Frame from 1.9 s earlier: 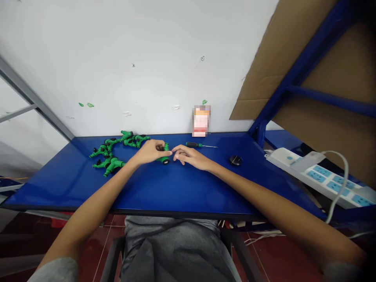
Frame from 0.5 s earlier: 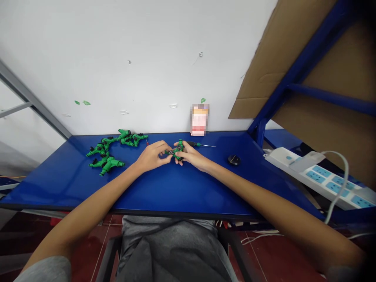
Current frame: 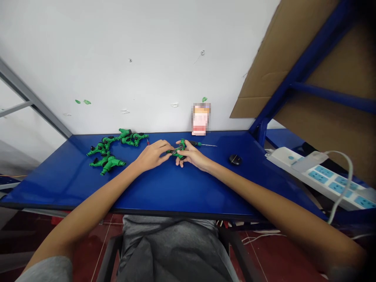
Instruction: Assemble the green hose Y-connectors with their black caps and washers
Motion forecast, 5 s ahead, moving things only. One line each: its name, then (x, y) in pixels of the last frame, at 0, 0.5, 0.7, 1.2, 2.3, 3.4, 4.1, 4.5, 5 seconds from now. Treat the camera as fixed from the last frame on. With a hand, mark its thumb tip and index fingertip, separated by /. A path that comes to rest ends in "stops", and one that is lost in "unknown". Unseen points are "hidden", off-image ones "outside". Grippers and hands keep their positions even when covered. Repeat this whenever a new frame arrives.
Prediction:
green hose Y-connector: (180, 152) (182, 145) (185, 145) (186, 143) (186, 143) (188, 141) (187, 142) stops
small red-handled screwdriver: (149, 143) (148, 142) (147, 141) (164, 142) (166, 144) (165, 146) (165, 147) (167, 151) (167, 150)
left hand: (172, 154)/(174, 152) (148, 146)/(145, 145) (146, 142)/(144, 143) (161, 143)/(163, 143) (164, 145)/(166, 144) (166, 145)/(160, 149) (168, 145)/(159, 150) (171, 153)/(168, 155) (170, 149)/(167, 152)
right hand: (175, 151)/(177, 144) (178, 146)/(182, 141) (179, 146)/(185, 142) (180, 144)/(188, 141) (180, 145)/(187, 141) (181, 143)/(189, 140) (180, 146)/(187, 142) (180, 147)/(185, 142) (180, 147)/(183, 141)

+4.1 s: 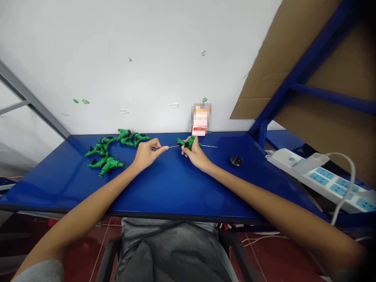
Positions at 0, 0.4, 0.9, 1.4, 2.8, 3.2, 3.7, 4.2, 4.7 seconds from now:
green hose Y-connector: (187, 143) (187, 144) (185, 143) (183, 145) (179, 148) stops
small red-handled screwdriver: (165, 148) (167, 152) (167, 151) (167, 153) (166, 153) (165, 152) (164, 154) (161, 156) (161, 155)
left hand: (168, 146)/(159, 151) (171, 154)/(167, 156) (170, 150)/(167, 153) (172, 153)/(168, 155) (170, 152)/(169, 159) (175, 152)/(169, 156) (174, 149)/(171, 156) (171, 151)/(168, 155) (166, 155)/(162, 159)
right hand: (180, 147)/(187, 142) (180, 148)/(185, 143) (180, 148)/(183, 142) (179, 149)/(182, 144) (178, 152)/(177, 148) (177, 154)/(175, 150) (178, 153)/(177, 149) stops

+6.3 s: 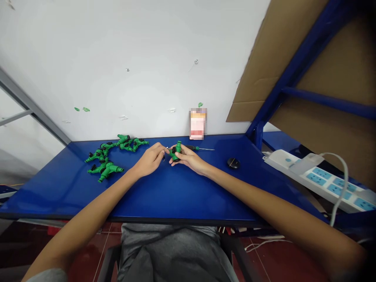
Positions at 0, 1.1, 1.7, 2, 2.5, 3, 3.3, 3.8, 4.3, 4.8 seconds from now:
small red-handled screwdriver: (163, 150) (165, 153) (163, 155) (162, 159) (163, 160) (163, 155) stops
left hand: (164, 150)/(169, 154) (162, 155)/(165, 152) (169, 155)/(164, 159) (169, 157)/(162, 162) (170, 161)/(164, 162) (164, 154)/(165, 157) (167, 158)/(165, 165) stops

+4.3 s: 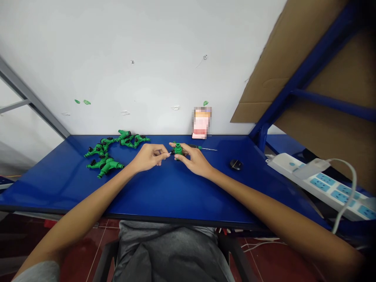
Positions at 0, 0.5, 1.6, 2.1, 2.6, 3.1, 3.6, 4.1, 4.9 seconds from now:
green hose Y-connector: (179, 150) (179, 150) (178, 151) (182, 149) (185, 149) (183, 150) (182, 158) stops
left hand: (171, 155)/(166, 159) (170, 154)/(166, 161) (171, 156)/(168, 159) (172, 157)/(173, 154) stops
right hand: (175, 155)/(169, 144) (175, 155)/(169, 145) (174, 157)/(170, 149) (176, 153)/(173, 147) (178, 152)/(178, 149) (179, 154)/(175, 148) (181, 161)/(169, 153) stops

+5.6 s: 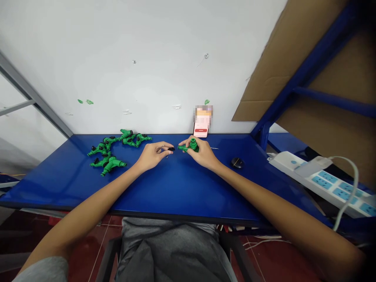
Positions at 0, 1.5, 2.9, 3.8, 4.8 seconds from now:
green hose Y-connector: (191, 146) (194, 162) stops
small black valve cap: (171, 149) (174, 153) stops
left hand: (172, 152)/(173, 149) (173, 156)/(173, 154) (171, 155)/(171, 162) stops
right hand: (188, 151)/(188, 148) (174, 157)/(173, 154) stops

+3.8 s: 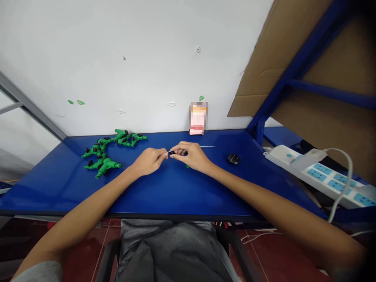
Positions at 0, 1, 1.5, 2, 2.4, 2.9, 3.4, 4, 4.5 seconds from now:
small red-handled screwdriver: (164, 154) (165, 153) (167, 156) (167, 155) (166, 153) (165, 150) (162, 149) (157, 145) (158, 148)
left hand: (166, 153)/(167, 160) (167, 154)/(168, 160) (167, 155)/(168, 161) (168, 155)/(167, 162) (167, 154)/(167, 161) (165, 150)/(167, 156) (172, 155)/(173, 150) (169, 151)/(169, 148) (166, 151)/(164, 154)
right hand: (171, 156)/(170, 154) (172, 155)/(170, 153) (172, 155)/(170, 154) (172, 156)/(170, 154) (172, 156)/(170, 154) (171, 155)/(170, 153) (170, 154)/(171, 156) (172, 152)/(172, 155) (181, 156)/(178, 155)

